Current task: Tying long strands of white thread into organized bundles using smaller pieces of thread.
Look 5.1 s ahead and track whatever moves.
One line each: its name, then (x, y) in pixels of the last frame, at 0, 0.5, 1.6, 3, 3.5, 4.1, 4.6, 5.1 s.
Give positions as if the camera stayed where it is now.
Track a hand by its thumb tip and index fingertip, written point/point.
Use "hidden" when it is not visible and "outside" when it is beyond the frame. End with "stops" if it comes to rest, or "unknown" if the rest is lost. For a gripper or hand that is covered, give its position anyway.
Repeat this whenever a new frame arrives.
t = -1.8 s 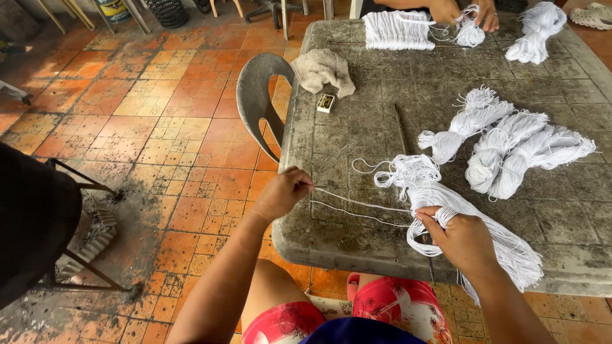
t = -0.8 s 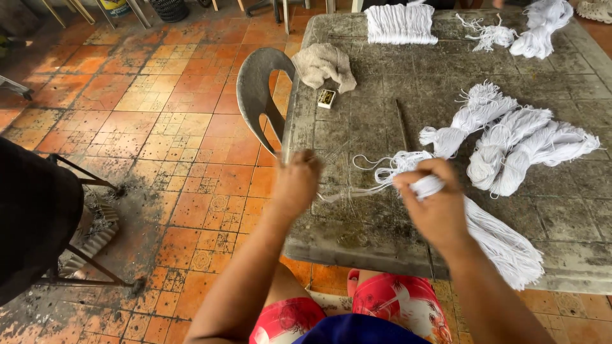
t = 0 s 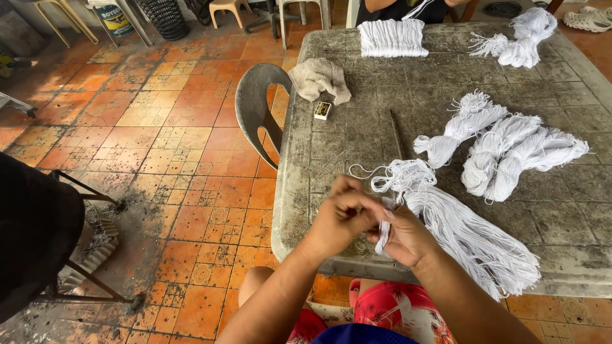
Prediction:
looped hank of white thread: (384, 229) (415, 201) (507, 187) (367, 218) (429, 234) (423, 231) (435, 234) (385, 216)
single white thread strand: hidden hidden (364, 171) (339, 196) (356, 215) (357, 210) (345, 184) (319, 209)
left hand: (380, 215)/(383, 209) (373, 207)/(373, 204) (351, 172)/(351, 173) (330, 188)/(331, 194) (278, 204)/(284, 199) (315, 195)/(311, 194) (300, 182)/(296, 182) (365, 212)/(368, 203)
right hand: (378, 206)/(360, 203) (384, 197)/(384, 198) (511, 147)/(558, 103) (347, 211)/(344, 208) (427, 212)/(425, 216) (419, 218)/(417, 218) (450, 195)/(452, 199) (362, 216)/(362, 215)

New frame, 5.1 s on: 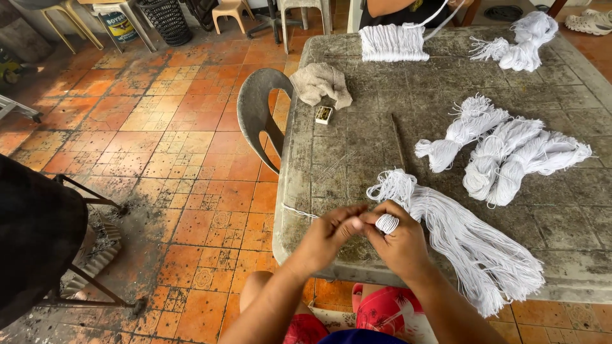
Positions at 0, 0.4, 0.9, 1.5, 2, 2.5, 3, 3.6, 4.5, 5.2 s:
looped hank of white thread: (387, 224) (404, 220) (389, 225) (399, 218) (377, 237) (528, 165) (437, 153) (432, 157) (386, 163) (388, 206)
tangled clump of white threads: (393, 187) (393, 187) (393, 187) (393, 187) (393, 187) (393, 187) (393, 187) (378, 184) (368, 175) (391, 181)
single white thread strand: (320, 217) (361, 221) (355, 217) (359, 215) (349, 218) hidden hidden hidden hidden hidden
single white thread strand: hidden hidden hidden hidden hidden hidden (347, 193) (248, 168) (332, 185) (340, 194)
left hand: (367, 220)/(370, 210) (360, 225)/(359, 223) (350, 219)/(349, 211) (359, 222)/(358, 220) (359, 216)/(358, 214) (384, 209)/(377, 212) (322, 196)/(316, 193) (69, 156)/(46, 140) (328, 182)/(330, 185) (335, 177)/(342, 165)
right hand: (363, 223)/(364, 223) (372, 222)/(368, 217) (364, 226)/(358, 225) (367, 214)/(364, 215) (364, 257)/(364, 261) (486, 146)/(572, 103) (412, 176)/(411, 167) (422, 165)/(414, 151) (381, 176)/(369, 156) (372, 205)/(367, 201)

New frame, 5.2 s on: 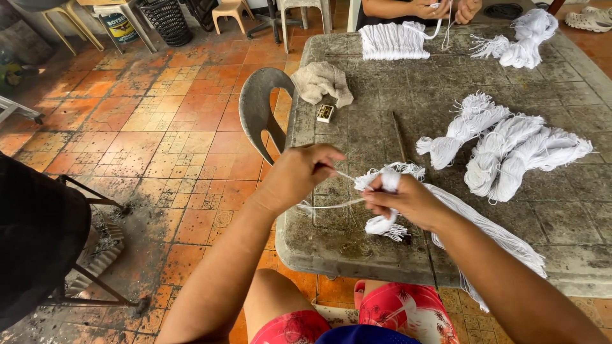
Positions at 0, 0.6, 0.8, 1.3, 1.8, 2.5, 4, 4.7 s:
looped hank of white thread: (387, 203) (399, 219) (416, 209) (440, 232) (438, 235) (473, 200) (399, 220) (403, 217)
single white thread strand: (339, 191) (325, 201) (378, 206) (357, 216) (362, 217) (358, 185) (366, 217) (368, 217)
left hand: (334, 174)/(342, 162) (382, 199)/(382, 184) (369, 196)/(371, 205) (285, 193)/(286, 191) (326, 205)/(321, 207) (302, 190)/(299, 187) (359, 219)/(360, 219) (362, 219)/(360, 218)
right hand: (372, 202)/(366, 198) (385, 212)/(381, 212) (406, 192)/(401, 191) (439, 223)/(438, 226) (436, 222)/(434, 224) (453, 182)/(459, 179) (372, 217)/(369, 219) (379, 214)/(375, 219)

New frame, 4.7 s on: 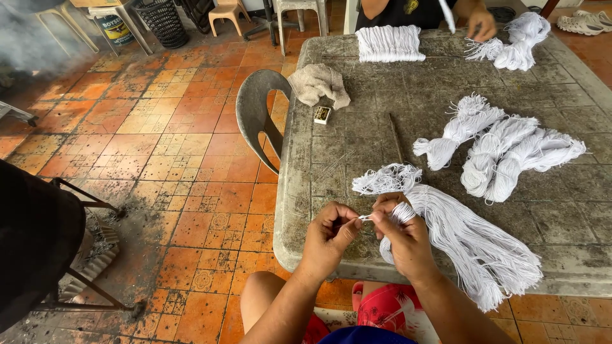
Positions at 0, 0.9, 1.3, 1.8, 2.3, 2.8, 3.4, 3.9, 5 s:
looped hank of white thread: (400, 218) (467, 216) (405, 174) (417, 154) (352, 196) (353, 190) (404, 181) (375, 172) (459, 148)
tangled clump of white threads: (386, 180) (386, 180) (382, 183) (385, 178) (406, 174) (406, 174) (385, 176) stops
single white thread strand: (364, 218) (389, 202) hidden hidden hidden hidden hidden hidden hidden
single white thread strand: hidden hidden hidden (276, 168) (314, 157) (329, 118) (342, 174) (362, 111) (223, 203)
left hand: (358, 221)/(357, 219) (371, 207)/(369, 206) (364, 196)/(359, 197) (163, 158)/(174, 161) (280, 98)/(284, 106) (304, 37)/(296, 43) (74, 80)/(56, 38) (342, 76)/(335, 78) (247, 139)/(257, 135)
right hand: (375, 215)/(372, 221) (494, 185)/(496, 168) (399, 199)/(389, 157) (414, 171)/(411, 166) (323, 187)/(316, 163) (321, 169)/(318, 165) (398, 169)/(395, 146) (364, 139)/(355, 136) (441, 124)/(456, 89)

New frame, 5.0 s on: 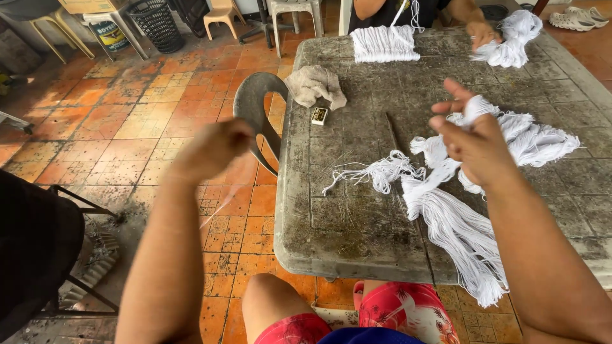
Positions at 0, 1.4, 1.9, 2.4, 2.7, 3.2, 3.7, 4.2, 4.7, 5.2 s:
looped hank of white thread: (454, 143) (426, 225) (446, 212) (393, 207) (405, 209) (391, 217) (401, 208) (387, 229) (502, 181) (395, 160)
single white thread strand: (222, 204) (354, 219) (352, 198) (310, 212) (368, 205) (360, 199) (368, 203) (360, 209) hidden hidden
left hand: (244, 140)/(255, 136) (301, 212)/(300, 215) (293, 207)/(292, 203) (375, 205)/(378, 197) (369, 211)/(368, 210) (356, 201)/(355, 200) (365, 207)/(364, 207) (380, 210)/(378, 207) (338, 170)/(337, 170) (356, 157)/(355, 159)
right hand: (436, 121)/(450, 86) (412, 216)/(409, 217) (438, 186)/(435, 191) (371, 205)/(369, 205) (375, 205)/(371, 204) (366, 209)/(366, 209) (375, 202)/(374, 200) (396, 193)/(359, 192) (527, 126)/(541, 106) (393, 174)/(384, 159)

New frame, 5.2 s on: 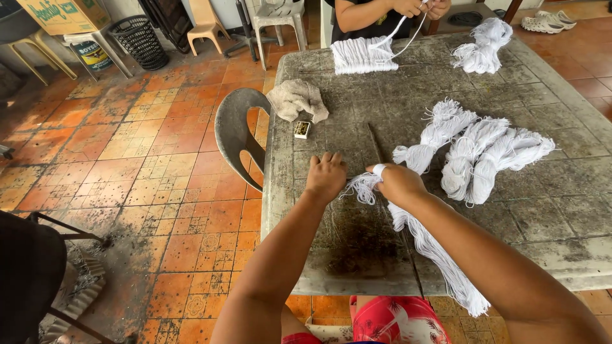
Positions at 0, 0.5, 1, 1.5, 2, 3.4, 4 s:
looped hank of white thread: (380, 173) (407, 177) (359, 198) (393, 239) (391, 227) (405, 253) (410, 257)
tangled clump of white threads: (363, 186) (381, 194) (372, 198) stops
single white thread strand: hidden (274, 165) (228, 203) (339, 220) (352, 236) (341, 229) (341, 229)
left hand: (341, 171)/(341, 173) (129, 163)/(130, 158) (296, 186)/(305, 188) (294, 208)/(290, 204) (345, 232)/(344, 210) (298, 223)/(297, 227) (293, 234)/(289, 215)
right hand: (378, 187)/(368, 172) (392, 190)/(392, 184) (332, 223)/(334, 186) (383, 237)/(382, 237) (370, 235)/(367, 233) (427, 219)/(419, 219) (443, 219)/(436, 222)

